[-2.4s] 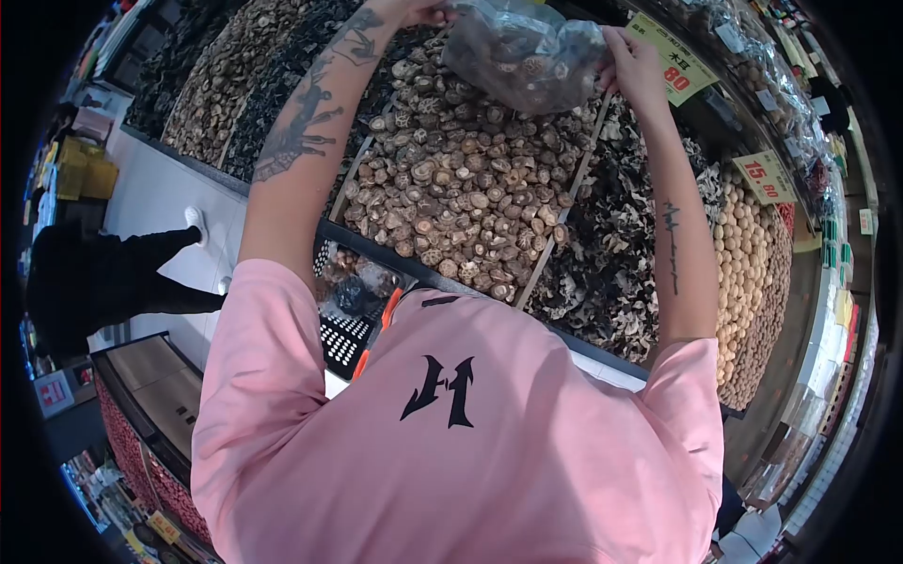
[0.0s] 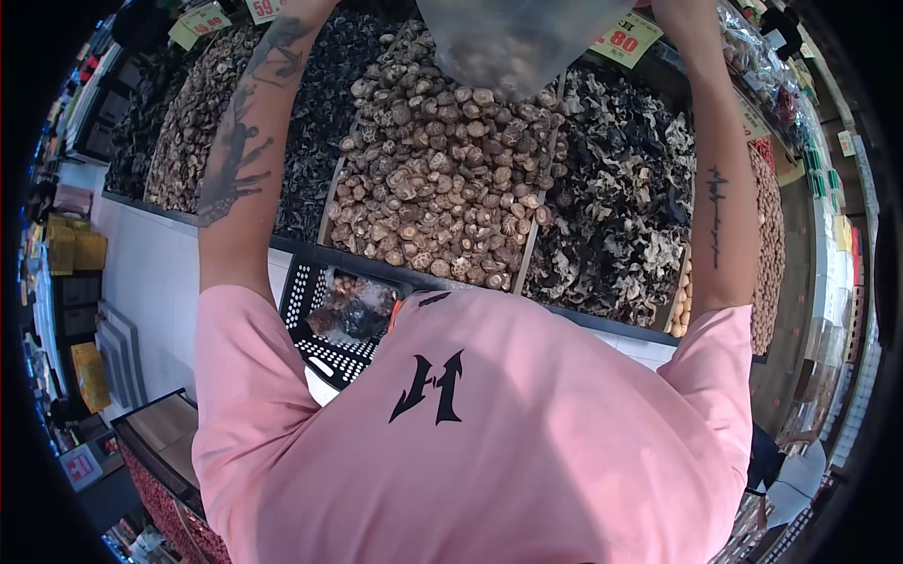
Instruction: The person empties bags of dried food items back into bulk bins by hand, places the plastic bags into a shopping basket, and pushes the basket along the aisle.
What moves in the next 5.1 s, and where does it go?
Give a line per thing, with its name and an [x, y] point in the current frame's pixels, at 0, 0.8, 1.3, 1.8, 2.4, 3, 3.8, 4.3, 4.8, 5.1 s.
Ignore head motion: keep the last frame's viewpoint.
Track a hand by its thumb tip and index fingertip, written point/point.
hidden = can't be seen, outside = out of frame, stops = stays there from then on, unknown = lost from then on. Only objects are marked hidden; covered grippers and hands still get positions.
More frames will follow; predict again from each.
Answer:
clear plastic bag for dried mushrooms: [508, 39] [486, 92] [518, 206] [465, 316] [308, 352] [331, 352] [304, 327] stops
black shopping basket with orange handle: [343, 319] [343, 319] [343, 319] [343, 319] [343, 319] [291, 336] [324, 316] [338, 320] stops
clear plastic bag for small brown dried longans: hidden hidden [370, 294] [370, 294] [370, 294] [370, 294] [368, 289] [362, 298] [357, 313] [376, 311]
left hand: outside [435, 69]/[444, 44] [509, 260]/[482, 210] [492, 346]/[477, 324] [309, 357]/[306, 346] [337, 359]/[328, 360] [364, 293]/[345, 283] [363, 311]/[363, 306] [349, 328]/[350, 321] [306, 292]/[308, 292]
right hand: outside [466, 129]/[496, 22] [538, 170]/[518, 152] [458, 326]/[445, 307] [324, 374]/[303, 353] [355, 376]/[363, 368] [366, 360]/[363, 357] [345, 311]/[349, 304] [349, 317]/[355, 304] [368, 318]/[364, 311]

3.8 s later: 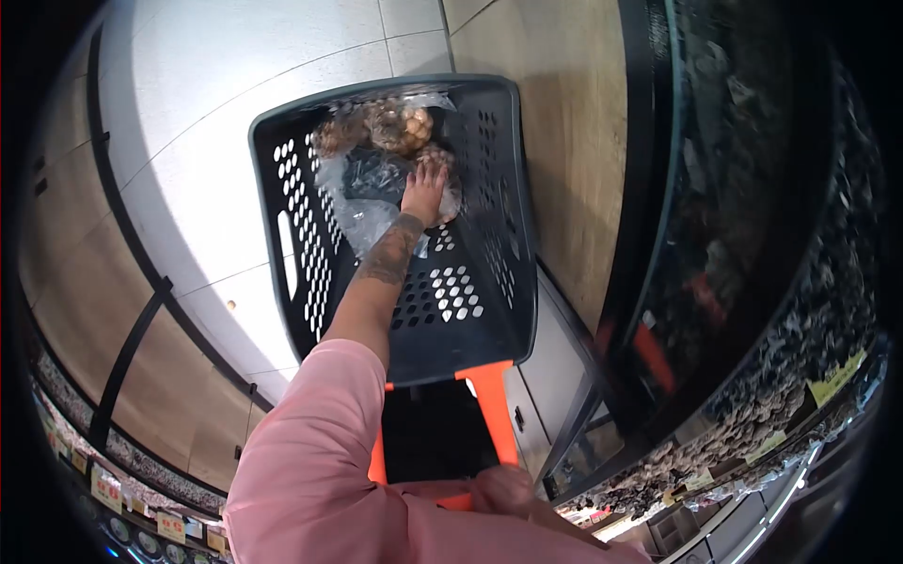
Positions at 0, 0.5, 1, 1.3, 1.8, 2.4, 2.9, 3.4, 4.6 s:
black shopping basket with orange handle: [399, 230] [393, 232] [393, 232] [393, 232] [393, 232] [393, 232] [393, 232] [393, 232] [446, 412]
clear plastic bag for small brown dried longans: [437, 186] [433, 209] [428, 260] [438, 264] [437, 261] [453, 294] [534, 484] outside outside
clear plastic bag for walnuts: [406, 128] [406, 128] [406, 128] [406, 128] [417, 121] [424, 192] outside outside outside
left hand: [441, 206]/[443, 165] [441, 271]/[446, 262] [461, 377]/[468, 359] [414, 143]/[413, 144] [424, 119]/[425, 107] [417, 266]/[420, 264] outside outside [446, 517]/[435, 513]
right hand: [476, 486]/[481, 487] [476, 335]/[482, 316] [447, 311]/[458, 276] [452, 314]/[451, 287] [448, 316]/[451, 289] [484, 366]/[466, 374] outside outside outside

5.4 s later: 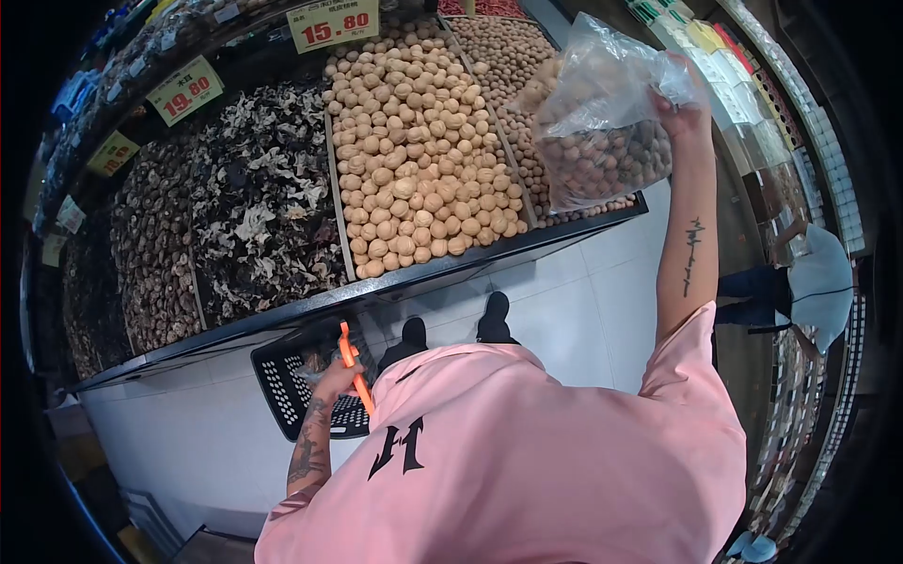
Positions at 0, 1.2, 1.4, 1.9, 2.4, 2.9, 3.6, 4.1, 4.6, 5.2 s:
black shopping basket with orange handle: [310, 381] [331, 370] stops
clear plastic bag for small brown dried longans: [604, 141] [553, 119] stops
clear plastic bag for walnuts: [550, 87] [498, 53] [477, 132] [480, 137] [473, 144] [481, 133] [473, 141] [449, 117] [445, 85] [437, 116]
left hand: [363, 368]/[360, 370] [421, 160]/[405, 137] [468, 93]/[456, 75] [460, 114]/[457, 118] [433, 121]/[424, 127] [447, 143]/[437, 132] [427, 171]/[420, 152] [412, 167]/[406, 167] [440, 167]/[457, 177] [398, 191]/[393, 186]
right hand: [673, 57]/[665, 61] [529, 6]/[533, 13] [503, 65]/[508, 57] [495, 139]/[492, 102] [517, 123]/[514, 125] [515, 151]/[511, 133] [500, 201]/[508, 165] [487, 124]/[483, 104] [462, 29]/[453, 30] [453, 65]/[438, 62]

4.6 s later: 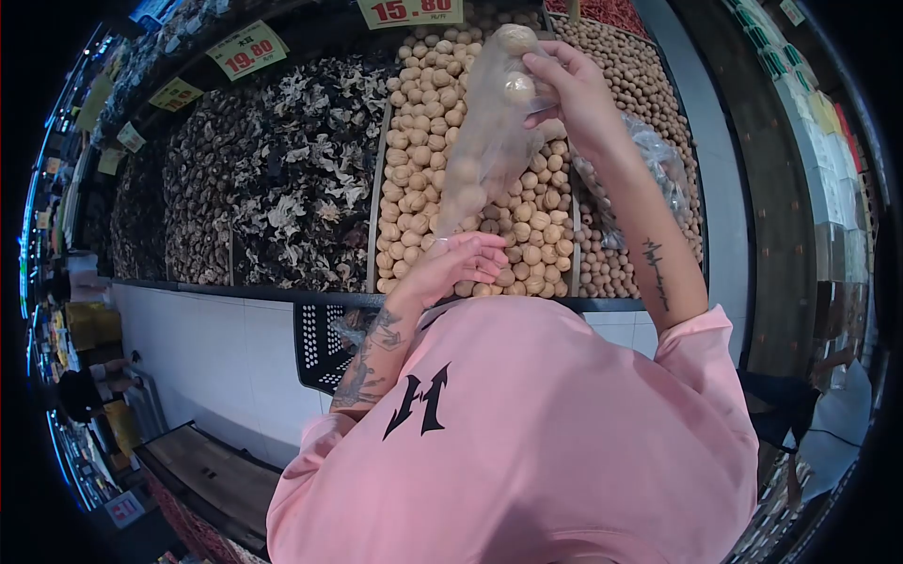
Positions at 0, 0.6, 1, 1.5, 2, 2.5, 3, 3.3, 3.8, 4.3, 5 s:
clear plastic bag for walnuts: [491, 134] [484, 160] [483, 147] [512, 140] [516, 138] [390, 233] [430, 261] [444, 218] [344, 309] hidden hidden
left hand: [469, 227]/[491, 237] [430, 226]/[428, 217] [346, 136]/[358, 136] [363, 65]/[375, 63] [330, 68]/[342, 46] [385, 232]/[388, 201] [425, 298]/[419, 274] [458, 291]/[429, 254] [322, 289]/[327, 294] [301, 346]/[294, 348] [588, 242]/[582, 224]
right hand: [526, 60]/[519, 55] [501, 114]/[486, 101] [554, 95]/[551, 79] [627, 83]/[617, 81] [668, 76]/[665, 69] [458, 260]/[450, 219] [463, 215]/[433, 201] [455, 224]/[446, 190] [387, 332]/[366, 308] [567, 167]/[571, 148] [676, 189]/[682, 185]

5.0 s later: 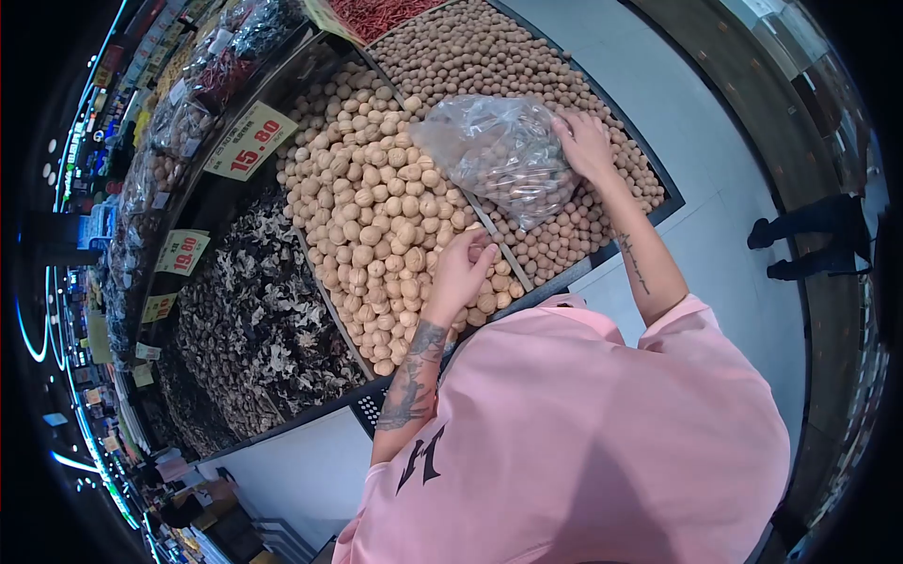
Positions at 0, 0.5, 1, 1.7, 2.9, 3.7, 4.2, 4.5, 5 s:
clear plastic bag for small brown dried longans: [498, 155] [498, 155] [498, 155] [498, 155] [498, 155] [508, 142] [512, 121] [515, 118] [502, 101]
left hand: [489, 249]/[479, 233] [508, 226]/[497, 220] [479, 222]/[476, 221] [530, 256]/[532, 278] [538, 240]/[516, 239] [516, 201]/[510, 209] [488, 151]/[482, 164] [449, 138]/[449, 153] [390, 89]/[400, 97]
right hand: [556, 125]/[564, 113] [577, 58]/[574, 50] [565, 54]/[566, 57] [528, 268]/[535, 256] [557, 112]/[554, 92] [593, 135]/[592, 131] [585, 138]/[588, 139] [591, 114]/[592, 121] [578, 18]/[578, 28]

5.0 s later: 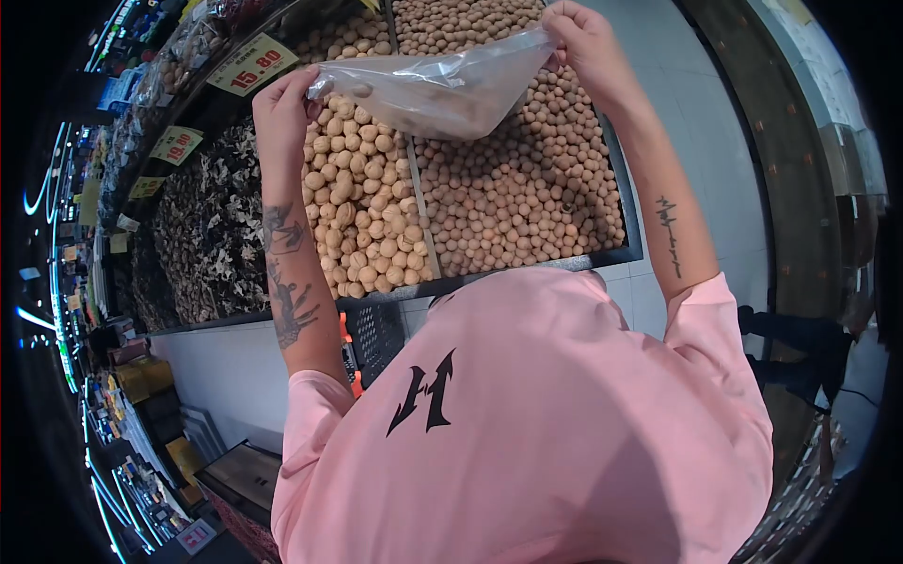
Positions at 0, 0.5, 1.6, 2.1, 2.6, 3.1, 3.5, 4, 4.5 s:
clear plastic bag for small brown dried longans: [437, 92] [439, 102] [443, 69] [427, 51] [418, 62] [328, 100] [296, 248] [333, 355] [294, 358]
left hand: [311, 69]/[323, 75] [269, 52]/[284, 55] [301, 32]/[298, 49] outside/[253, 0] [224, 2]/[233, 5] [272, 193]/[283, 167] [213, 361]/[227, 353] [328, 391]/[300, 379] [287, 397]/[272, 386]
right hand: [541, 18]/[537, 29] outside outside outside outside [200, 102]/[200, 70] [293, 236]/[291, 194] [301, 384]/[288, 368] [281, 384]/[279, 370]

